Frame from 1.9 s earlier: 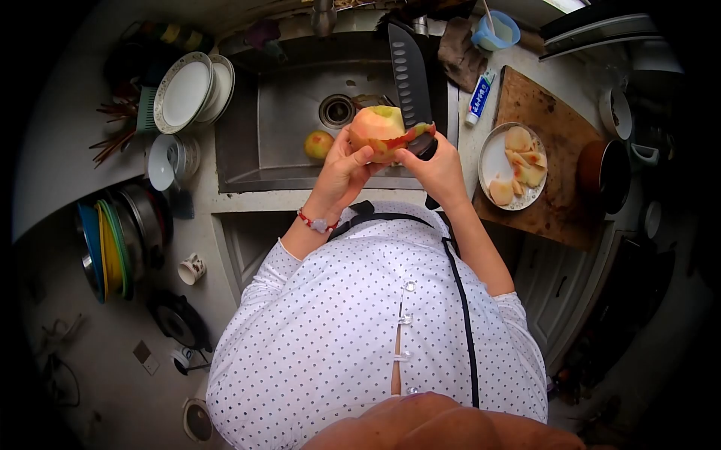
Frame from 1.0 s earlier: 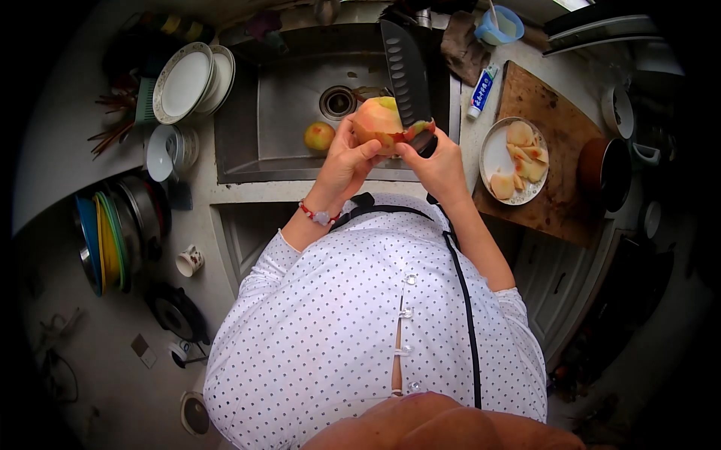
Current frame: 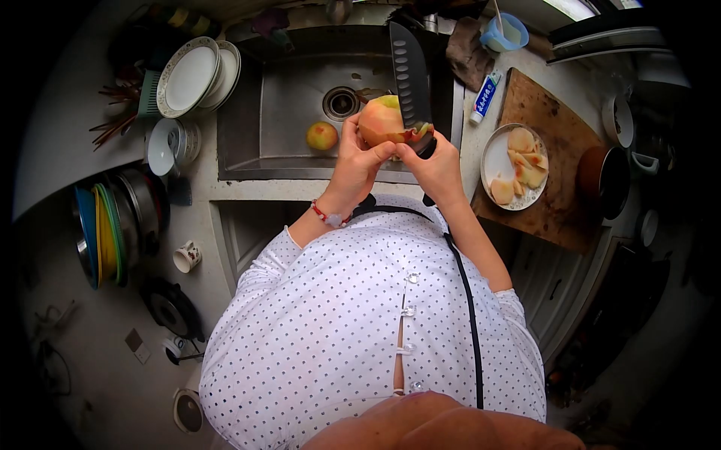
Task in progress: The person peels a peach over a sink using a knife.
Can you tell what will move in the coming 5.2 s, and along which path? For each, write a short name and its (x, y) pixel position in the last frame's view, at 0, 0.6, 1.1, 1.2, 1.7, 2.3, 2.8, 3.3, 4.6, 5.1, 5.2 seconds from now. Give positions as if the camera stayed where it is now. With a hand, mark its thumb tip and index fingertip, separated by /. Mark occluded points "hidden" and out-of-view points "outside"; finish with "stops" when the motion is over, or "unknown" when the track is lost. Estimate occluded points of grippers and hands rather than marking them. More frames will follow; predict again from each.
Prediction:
black-handled kitchen knife: (413, 91) (418, 89) (416, 92) (414, 92) (411, 94) (402, 98) (399, 97) (421, 89) (412, 94) (407, 95) (406, 95)
left hand: (391, 143)/(372, 113) (379, 135)/(367, 112) (380, 144)/(383, 111) (380, 145)/(382, 109) (385, 147)/(379, 113) (391, 147)/(372, 114) (393, 143)/(368, 112) (376, 138)/(377, 110) (381, 143)/(375, 114) stops

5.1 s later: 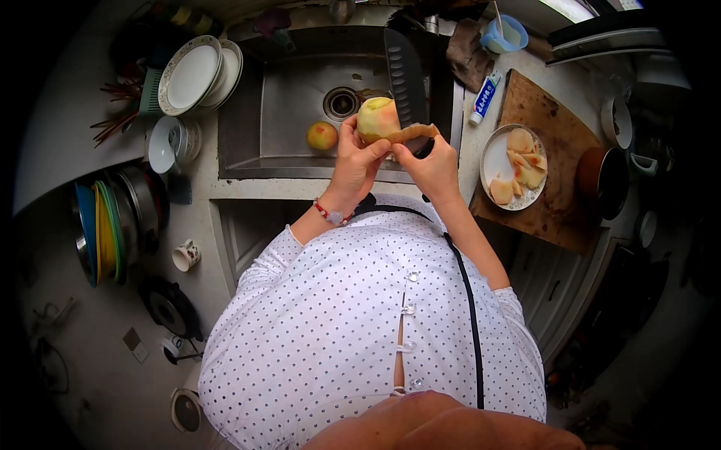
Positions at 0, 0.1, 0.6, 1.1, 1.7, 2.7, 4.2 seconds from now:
partly peeled peach: (379, 121) (376, 121) (367, 114) (362, 120) (367, 124) (368, 124) (375, 124)
left hand: (384, 140)/(367, 114) (386, 141)/(366, 115) (372, 129)/(355, 102) (367, 132)/(358, 106) (374, 135)/(364, 108) (379, 138)/(366, 111) (373, 134)/(368, 110)
right hand: (394, 147)/(413, 135) (394, 148)/(412, 135) (407, 133)/(406, 143) (410, 128)/(398, 146) (403, 133)/(403, 142) (403, 142)/(402, 151) (387, 148)/(402, 137)

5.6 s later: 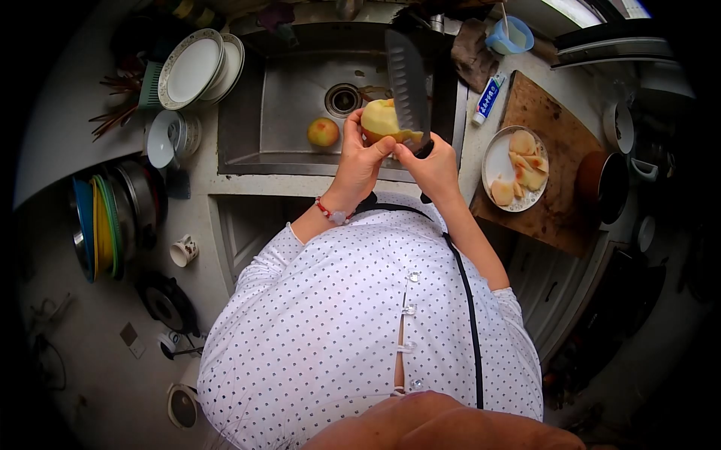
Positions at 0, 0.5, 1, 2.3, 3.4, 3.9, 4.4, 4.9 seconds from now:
partly peeled peach: (380, 121) (377, 122) (385, 131) (382, 124) (376, 126) (372, 127) (396, 131) (387, 128)
black-handled kitchen knife: (410, 99) (403, 100) (422, 92) (415, 97) (400, 105) (393, 108) (443, 104) (428, 93)
left hand: (391, 138)/(371, 109) (395, 139)/(373, 108) (360, 142)/(396, 117) (378, 141)/(389, 110) (387, 141)/(388, 110) (390, 144)/(383, 111) (374, 154)/(383, 102) (377, 153)/(388, 108)
right hand: (393, 149)/(404, 139) (396, 148)/(406, 141) (406, 152)/(402, 149) (397, 150)/(413, 138) (391, 158)/(409, 145) (390, 158)/(411, 147) (405, 163)/(408, 150) (400, 157)/(411, 144)

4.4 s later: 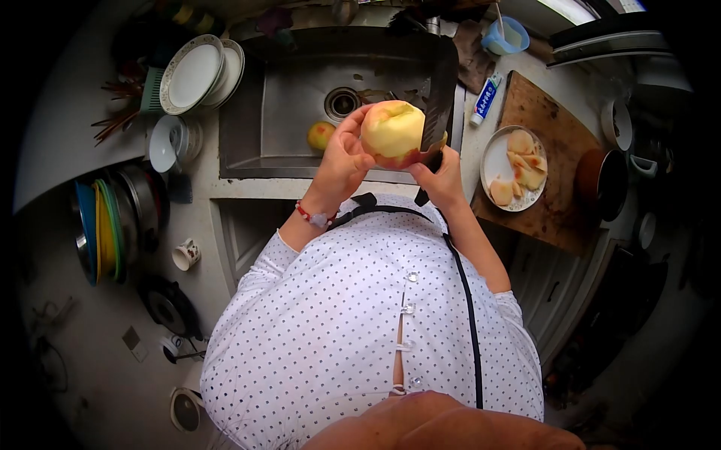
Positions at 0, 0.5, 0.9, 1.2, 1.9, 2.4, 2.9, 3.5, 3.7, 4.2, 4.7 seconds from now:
partly peeled peach: (393, 133) (384, 130) (385, 129) (383, 130) (381, 127) (379, 124) (364, 121) stops
black-handled kitchen knife: (439, 105) (424, 95) (421, 95) (415, 97) (414, 96) (421, 94) (419, 103) (404, 95) (402, 95) (401, 100) (395, 103)
left hand: (372, 155)/(380, 104) (375, 154)/(385, 110) (379, 154)/(384, 111) (377, 151)/(384, 112) (380, 147)/(376, 111) (372, 140)/(373, 112) (358, 135)/(356, 109) (369, 141)/(366, 112) (374, 145)/(366, 113) (375, 144)/(367, 113) (382, 148)/(359, 115)
right hand: (403, 164)/(406, 152) (398, 159)/(409, 145) (401, 153)/(410, 146) (398, 157)/(407, 149) (397, 150)/(409, 139) (404, 143)/(405, 152) (428, 124)/(411, 162) (389, 148)/(405, 133) (388, 149)/(403, 134) (388, 151)/(399, 142) (385, 154)/(405, 145)

